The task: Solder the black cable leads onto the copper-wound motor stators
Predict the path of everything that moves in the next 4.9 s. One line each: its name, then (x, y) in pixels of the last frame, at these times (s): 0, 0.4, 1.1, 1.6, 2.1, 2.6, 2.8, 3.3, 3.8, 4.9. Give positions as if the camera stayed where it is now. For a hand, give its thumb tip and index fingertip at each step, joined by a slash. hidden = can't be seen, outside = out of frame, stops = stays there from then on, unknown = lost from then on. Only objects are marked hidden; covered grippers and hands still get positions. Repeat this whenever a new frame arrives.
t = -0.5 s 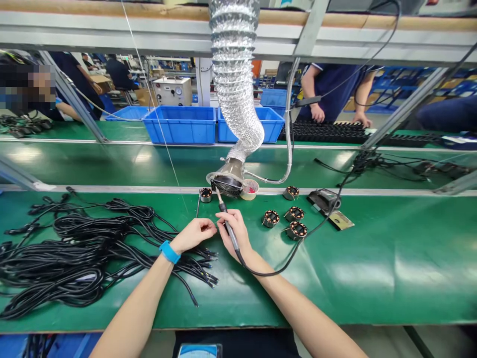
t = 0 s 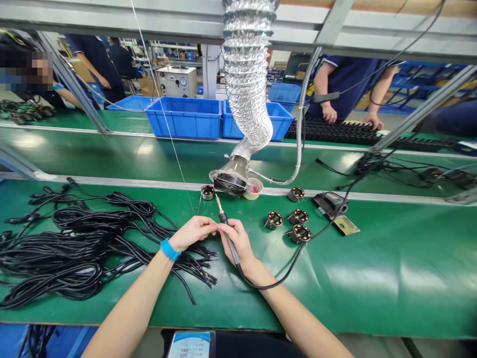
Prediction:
gray soldering iron: (229, 237) (236, 240) (242, 239) (264, 264) stops
copper-wound motor stator: (219, 229) (223, 228) (228, 228) stops
right hand: (224, 232)/(215, 224) (227, 235)/(223, 226) (232, 233)/(231, 222) (249, 251)/(242, 249) (246, 250)/(238, 249) (247, 251)/(240, 250) (246, 250)/(240, 250) (250, 249)/(243, 247) stops

